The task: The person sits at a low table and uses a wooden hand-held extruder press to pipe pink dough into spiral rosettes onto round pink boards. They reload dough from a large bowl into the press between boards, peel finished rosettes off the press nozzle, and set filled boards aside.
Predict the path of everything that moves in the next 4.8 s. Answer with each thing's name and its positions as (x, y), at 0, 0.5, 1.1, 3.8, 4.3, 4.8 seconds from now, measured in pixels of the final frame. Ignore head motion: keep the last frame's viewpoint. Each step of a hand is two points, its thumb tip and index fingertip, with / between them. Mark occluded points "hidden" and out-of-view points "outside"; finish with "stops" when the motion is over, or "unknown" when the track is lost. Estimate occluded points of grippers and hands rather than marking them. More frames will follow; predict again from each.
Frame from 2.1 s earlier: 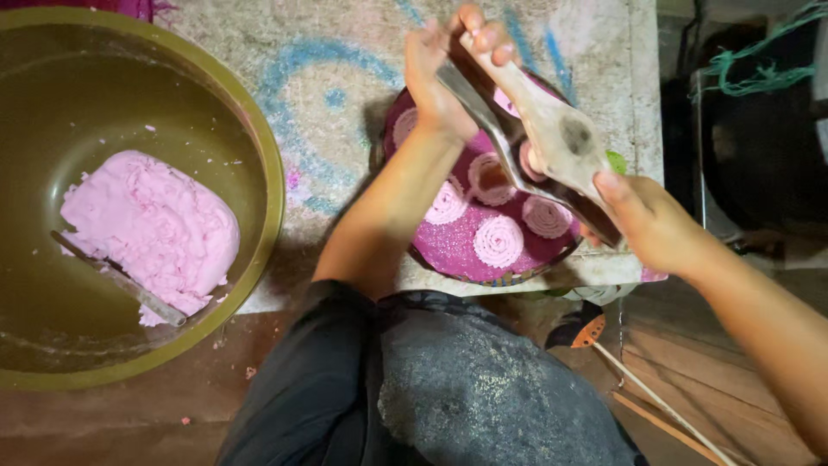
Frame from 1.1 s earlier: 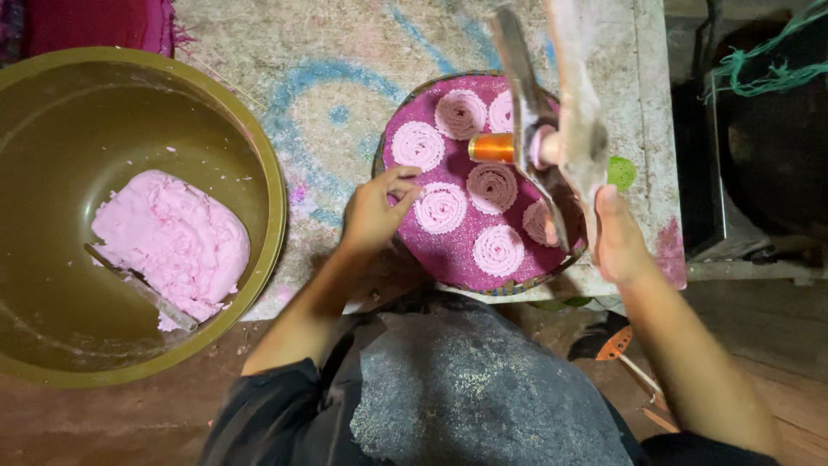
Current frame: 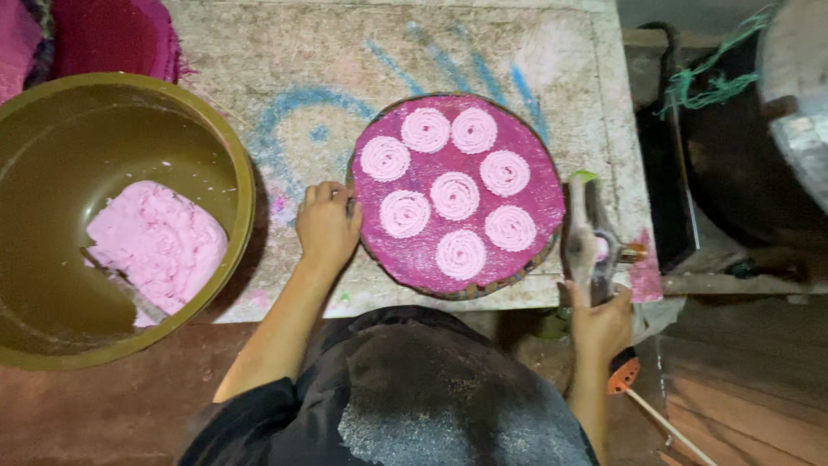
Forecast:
wooden extruder press with orange nozzle: (591, 246) (599, 235) (628, 233) hidden hidden (565, 200)
round pink mesh sheet with eight rosettes: (457, 193) (462, 192) (472, 192) (563, 59) stops
left hand: (359, 203)/(353, 193) (369, 170)/(360, 164) (382, 146)/(390, 133) (19, 57)/outside outside outside
right hand: (566, 276)/(616, 282) (568, 201)/(577, 190) (579, 177)/(580, 179) unknown

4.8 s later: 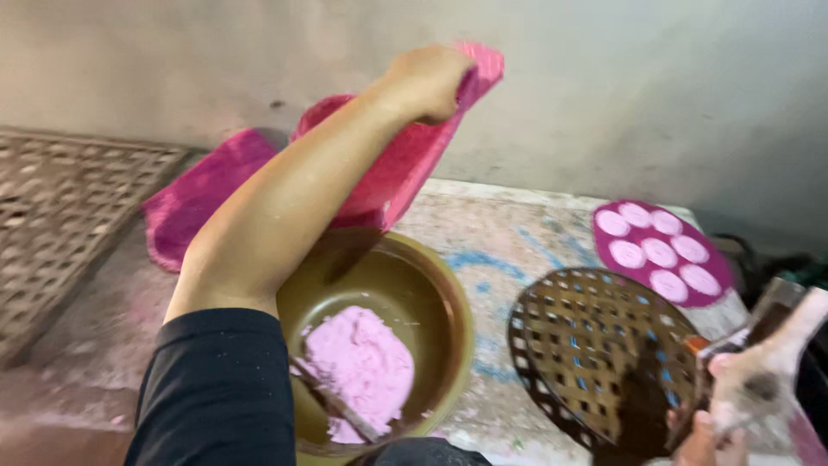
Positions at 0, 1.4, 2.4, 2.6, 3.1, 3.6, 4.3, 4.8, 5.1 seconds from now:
wooden extruder press with orange nozzle: (748, 375) outside (627, 359) (638, 350) (652, 340) (648, 337) (639, 348) (664, 332) (730, 364)
round glossy purple-pink mesh sheet: (408, 149) (616, 355) (628, 349) stops
left hand: (453, 97)/(468, 84) (567, 293)/(554, 279) (530, 278)/(554, 298) (533, 271)/(557, 292) (538, 252)/(568, 275) (534, 251)/(564, 273) (527, 262)/(554, 284) (563, 246)/(586, 265) (602, 250)/(626, 270)
right hand: (713, 391)/(725, 388) outside (673, 390)/(684, 437) (683, 382)/(692, 425) (702, 373)/(703, 416) (696, 371)/(699, 413) (688, 382)/(702, 434) (711, 366)/(714, 407) (809, 413)/outside

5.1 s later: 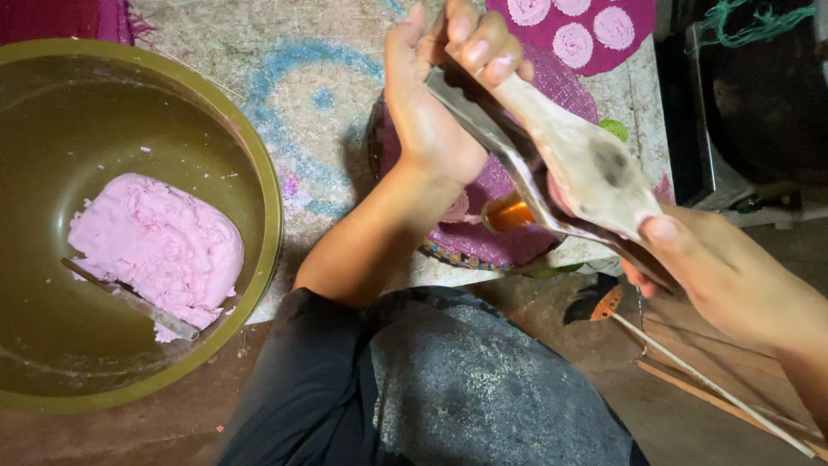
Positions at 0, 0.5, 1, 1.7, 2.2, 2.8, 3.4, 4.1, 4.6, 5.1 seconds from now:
wooden extruder press with orange nozzle: (580, 175) (590, 145) (518, 115) (465, 124) (526, 150) (612, 202) (639, 198) (453, 301) (287, 280) (168, 243)
left hand: (414, 11)/(453, 48) outside/(496, 22) outside/(419, 3) (402, 168)/(388, 132) (415, 225)/(413, 203) (457, 226)/(459, 202) (462, 223)/(452, 195) (450, 350)/(460, 301) (193, 362)/(197, 330) (127, 291)/(149, 269)
right hand: (651, 218)/(638, 266) (642, 186)/(624, 233) (562, 150)/(555, 190) (514, 159)/(513, 191) (578, 194)/(533, 201) (646, 257)/(586, 241) (668, 250)/(611, 235) (508, 296)/(513, 227) (385, 231)/(365, 215) (232, 131)/(177, 134)

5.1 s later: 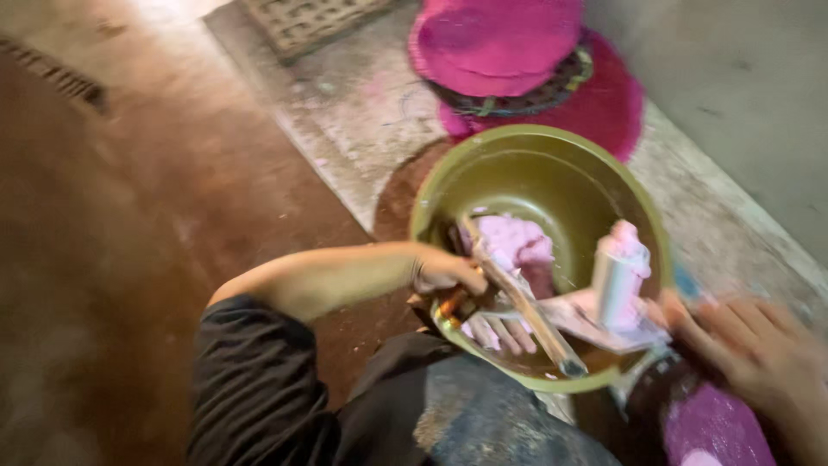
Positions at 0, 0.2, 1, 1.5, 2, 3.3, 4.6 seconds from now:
wooden extruder press with orange nozzle: (550, 311) (529, 266) (456, 217) (457, 218) (448, 218) (472, 234) (522, 240)
flat dough knife: (458, 278) (458, 278) (458, 278) (458, 278) (458, 278) (587, 379) (587, 282)
left hand: (484, 295)/(501, 296) (502, 293)/(519, 281) (474, 231)/(464, 197) (479, 232)/(467, 196) (469, 229)/(457, 193) (485, 247)/(482, 207) (517, 254)/(526, 237)
right hand: (691, 331)/(666, 301) (627, 303)/(648, 243) (543, 280)/(535, 264) (561, 251)/(565, 236) (530, 304)/(528, 293) (608, 400)/(586, 378) (653, 346)/(644, 318)

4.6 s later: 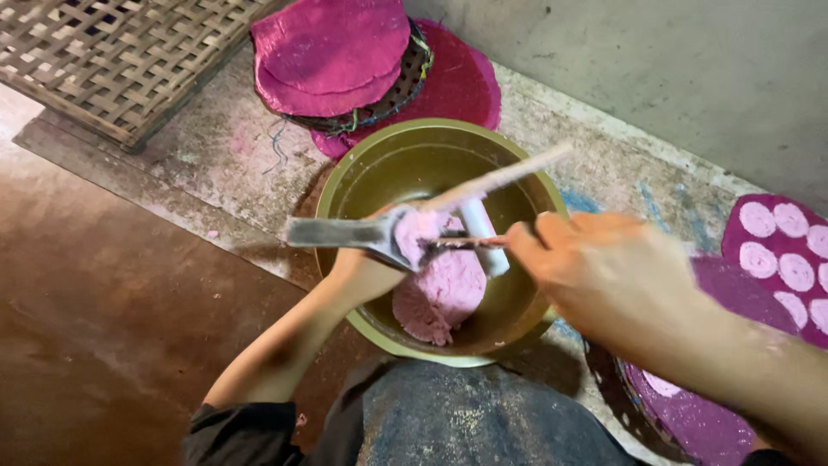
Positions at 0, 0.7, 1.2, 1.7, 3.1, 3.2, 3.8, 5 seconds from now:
wooden extruder press with orange nozzle: (420, 227) (427, 228) (382, 181) (344, 139) (757, 377) (786, 390) outside (746, 381)
round glossy purple-pink mesh sheet: (718, 369) (718, 369) (718, 369) (718, 369) (718, 369) (718, 369) (718, 364) (740, 359)
round woven bamboo tray: (705, 369) (705, 369) (705, 369) (705, 369) (705, 369) (705, 369) (709, 368) (738, 364)
flat dough knife: (476, 242) (453, 252) (445, 249) (446, 267) (440, 311) stops
left hand: (422, 240)/(423, 223) (429, 242)/(429, 209) (394, 195)/(378, 159) (365, 160)/(335, 123) (690, 387)/(708, 327) (683, 371)/(674, 338) (638, 338)/(643, 296) (693, 264)/(709, 267)
right hand: (550, 272)/(534, 252) (479, 273)/(476, 255) (456, 272)/(449, 235) (461, 289)/(449, 256) outside/(733, 391) outside/(784, 400) outside (788, 434)/(735, 455)

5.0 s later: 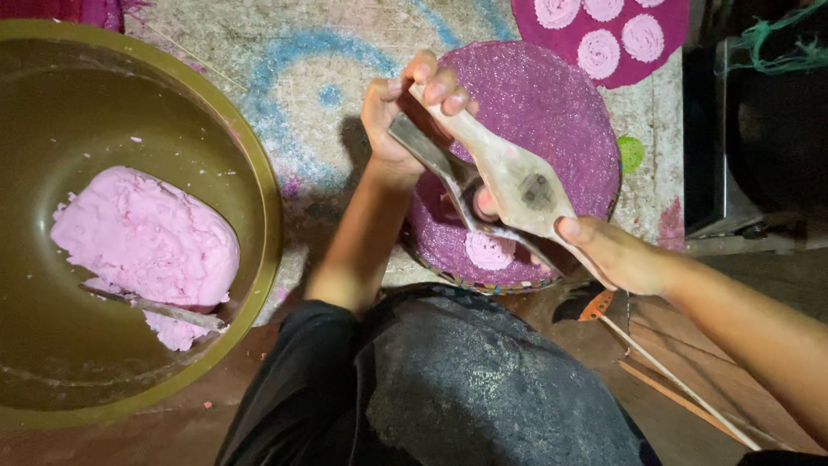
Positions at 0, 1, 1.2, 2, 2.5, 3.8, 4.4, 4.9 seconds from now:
wooden extruder press with orange nozzle: (515, 194) (523, 193) (542, 173) (492, 170) (553, 174) (645, 222) (681, 234) (680, 221)
left hand: (400, 84)/(419, 80) (386, 60)/(417, 68) (409, 41)/(443, 47) (353, 24)/(397, 37) (419, 19)/(477, 31) (494, 169)/(510, 161) (474, 167)/(485, 153) (438, 160)/(443, 146)
right hand: (571, 221)/(545, 250) (579, 226)/(555, 270) (590, 206)/(561, 249) (549, 208)/(528, 251) (618, 213)/(578, 244) (732, 293)/(615, 228) (752, 308)/(643, 231) (744, 293)/(628, 237)

